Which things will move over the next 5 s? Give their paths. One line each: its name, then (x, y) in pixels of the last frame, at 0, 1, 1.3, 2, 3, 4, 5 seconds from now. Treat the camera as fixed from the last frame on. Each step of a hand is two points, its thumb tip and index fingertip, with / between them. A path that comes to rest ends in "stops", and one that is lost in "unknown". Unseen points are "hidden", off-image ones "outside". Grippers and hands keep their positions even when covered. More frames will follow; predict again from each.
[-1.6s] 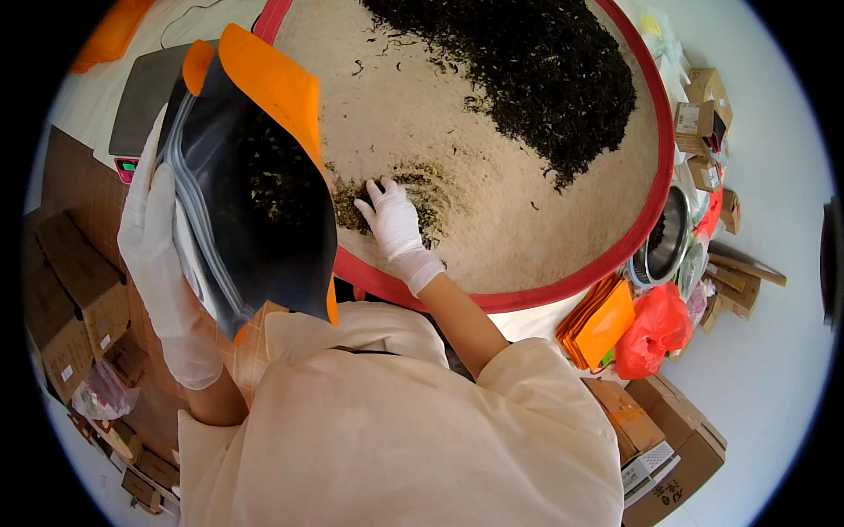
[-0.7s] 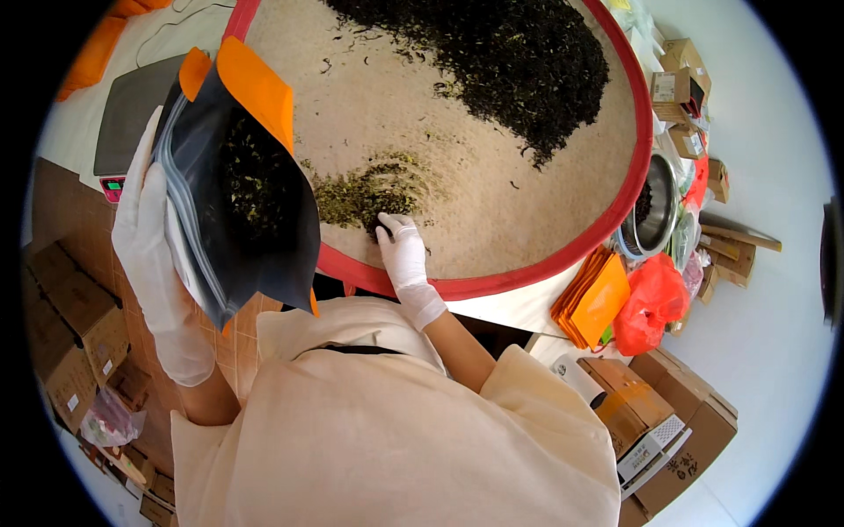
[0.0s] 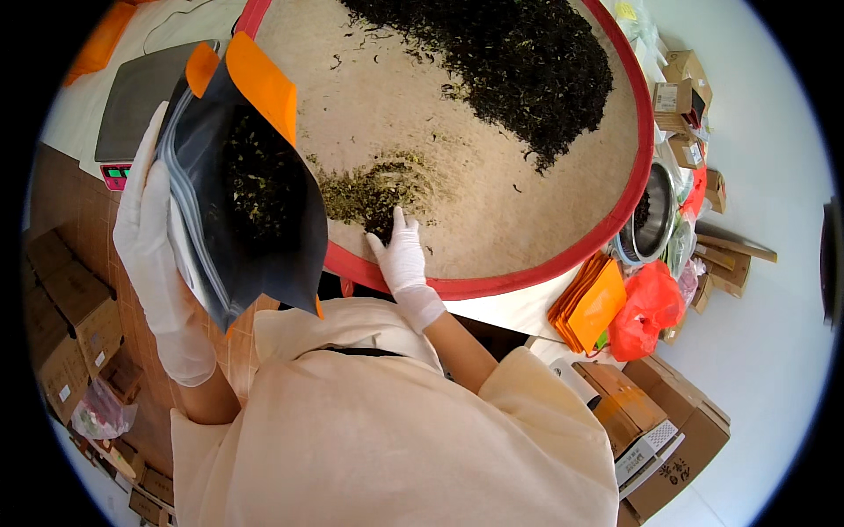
orange foil-lined pouch: (244, 182) (316, 150) (348, 152) (287, 114) (124, 111) stops
left hand: (155, 156)/(166, 116) (238, 103)/(256, 53) (298, 108)/(315, 59) (180, 94)/(195, 42) (75, 157)/(72, 135) (607, 286)/(604, 214) (382, 277)/(377, 279)
right hand: (373, 234)/(401, 208) (435, 187)/(431, 176) (382, 140)/(397, 101) (236, 174)/(224, 150) (379, 146)/(375, 124) (662, 216)/(607, 135) (538, 124)/(569, 109)

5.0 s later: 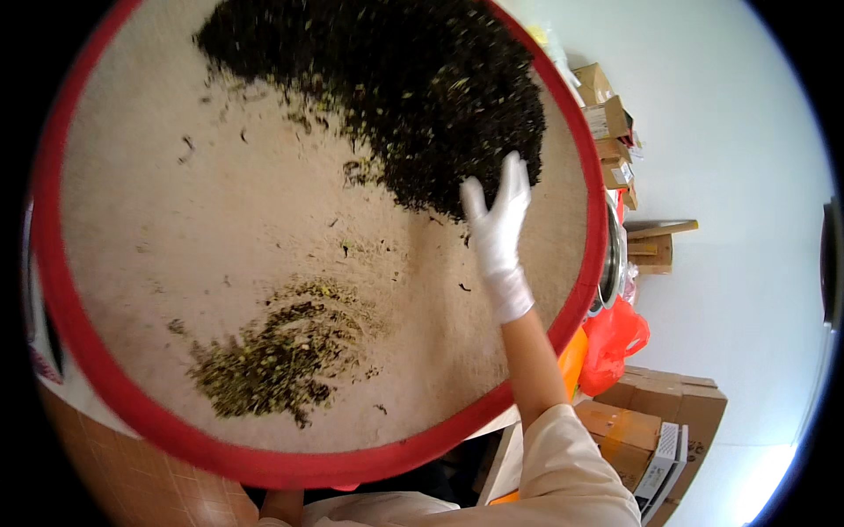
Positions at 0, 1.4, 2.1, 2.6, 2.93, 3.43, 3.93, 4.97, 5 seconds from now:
small heap of dark tea leaves: (481, 178) (370, 257) (360, 301) (390, 338) (390, 338) (408, 333) (384, 338) (405, 355) (405, 355)
left hand: (317, 408)/(312, 411) (259, 379)/(257, 379) (159, 484)/(154, 458) (223, 521)/(196, 441) (404, 292)/(404, 247) (348, 349)/(383, 302) (337, 330)/(362, 294) (329, 292)/(386, 305) (328, 292)/(385, 305)
right hand: (473, 185)/(511, 157) (348, 219)/(356, 173) (298, 250)/(288, 212) (427, 269)/(408, 244) (435, 275)/(423, 249) (444, 287)/(436, 274) (399, 337)/(400, 327) (417, 328)/(400, 312) (422, 322)/(405, 307)

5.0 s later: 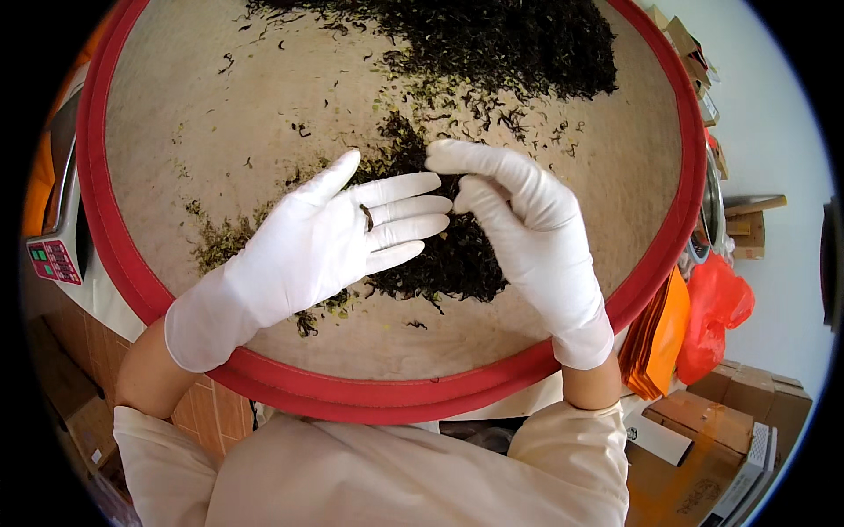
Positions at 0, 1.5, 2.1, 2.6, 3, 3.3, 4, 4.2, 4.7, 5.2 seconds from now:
small heap of dark tea leaves: (429, 244) (429, 244) (429, 244) (429, 244) (429, 244) (429, 244) (432, 226) (421, 222) stops
few dark tea stems: (367, 217) (304, 186) (364, 217) (399, 193) hidden hidden hidden hidden hidden hidden
left hand: (350, 148)/(430, 183) (307, 154)/(342, 136) (342, 156)/(411, 181) (354, 167)/(395, 165) (346, 159)/(386, 128) (347, 175)/(351, 112) (370, 224)/(397, 150) (361, 179)/(368, 125) (342, 147)/(339, 98) (331, 148)/(328, 94)
right hand: (468, 185)/(442, 158) (452, 169)/(428, 174) (423, 192)/(392, 190) (498, 171)/(484, 153) (502, 179)/(491, 171) (515, 180)/(502, 148) (473, 221)/(479, 211) (464, 232)/(475, 216) (412, 288)/(423, 288) (492, 199)/(461, 213)

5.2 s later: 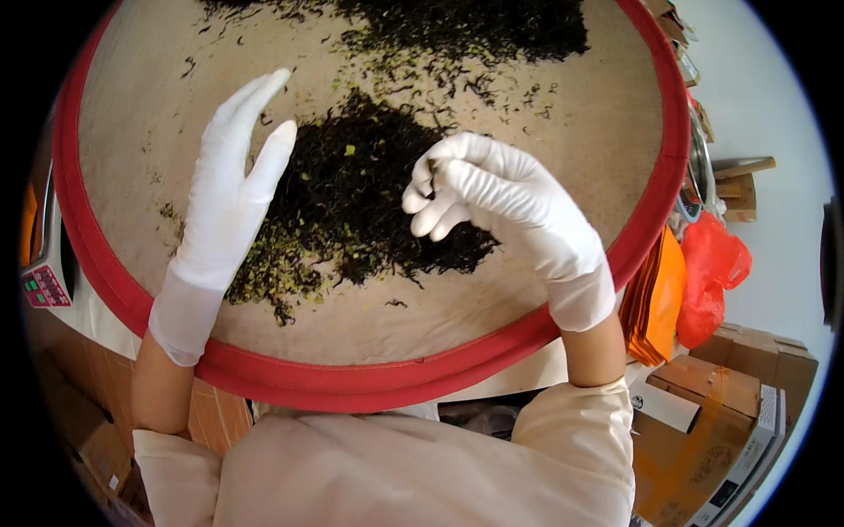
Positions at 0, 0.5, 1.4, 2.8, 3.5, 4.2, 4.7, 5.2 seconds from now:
left hand: (289, 129)/(282, 77) (291, 140)/(294, 92) (287, 129)/(298, 99) (366, 168)/(401, 135) (305, 110)/(351, 105) (335, 251)/(316, 238) (335, 254)/(329, 235) (334, 196)/(342, 196)
right hand: (454, 157)/(424, 176) (443, 149)/(442, 136) (439, 109)/(439, 110) (439, 147)/(448, 151) (448, 81)/(405, 101) (451, 124)/(440, 119) (453, 131)/(450, 124) (454, 234)/(459, 214)

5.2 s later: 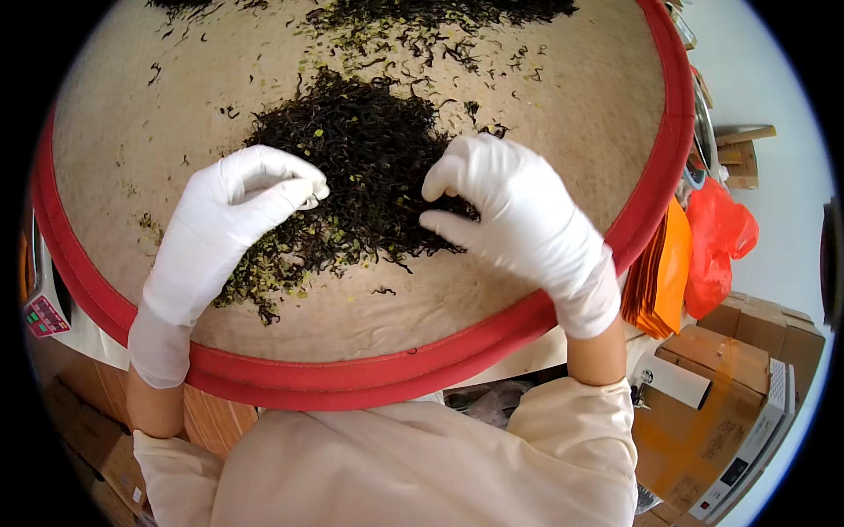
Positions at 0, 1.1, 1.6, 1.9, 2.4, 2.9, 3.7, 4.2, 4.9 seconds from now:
few dark tea stems: hidden (308, 187) (311, 204) (294, 190) (320, 213) (285, 199) (281, 195) (281, 197) (294, 206)
left hand: (302, 185)/(313, 184) (277, 135)/(349, 148) (305, 162)/(345, 159) (295, 150)/(345, 154) (291, 157)/(350, 163) (274, 146)/(329, 150) (265, 143)/(318, 139) (267, 144)/(321, 142) (272, 148)/(338, 158)
right hand: (440, 212)/(443, 191) (452, 147)/(411, 171) (406, 221)/(393, 204) (419, 188)/(409, 173) (345, 208)/(324, 179) (474, 141)/(471, 123) (449, 141)/(446, 138) (448, 134)/(395, 142) (413, 167)/(393, 133)

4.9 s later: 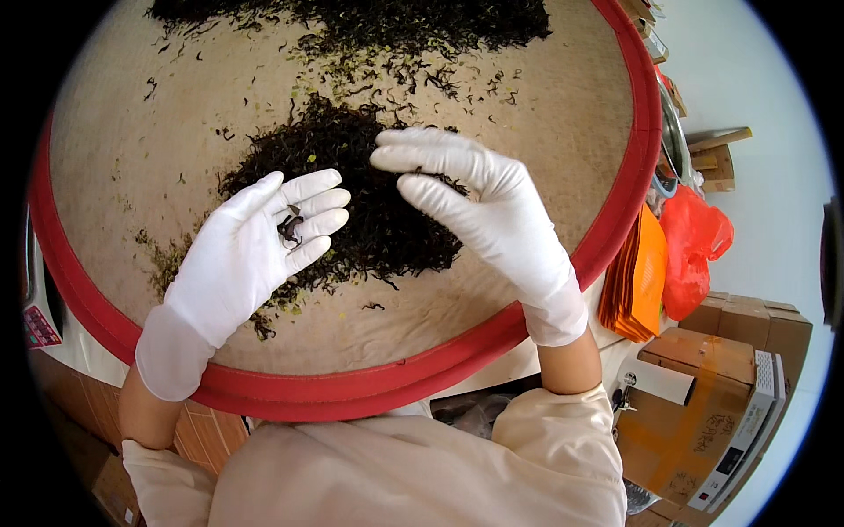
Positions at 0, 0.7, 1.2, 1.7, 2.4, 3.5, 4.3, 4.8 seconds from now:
small heap of dark tea leaves: (363, 198) (363, 198) (344, 193) (322, 198) stops
few dark tea stems: (290, 225) (280, 218) (208, 161) (209, 161) (219, 166) (241, 182) (240, 173) (234, 175)
left hand: (271, 170)/(331, 181) (262, 166)/(316, 163) (181, 137)/(235, 93) (183, 138)/(231, 97) (198, 137)/(245, 109) (221, 145)/(268, 127) (218, 139)/(276, 117) (219, 138)/(270, 118)
right hand: (401, 190)/(383, 159) (434, 237)/(449, 180) (423, 186)/(417, 133) (424, 124)/(394, 102) (385, 170)/(391, 152) (394, 122)/(362, 104) (379, 163)/(363, 153) (367, 176)/(360, 163)

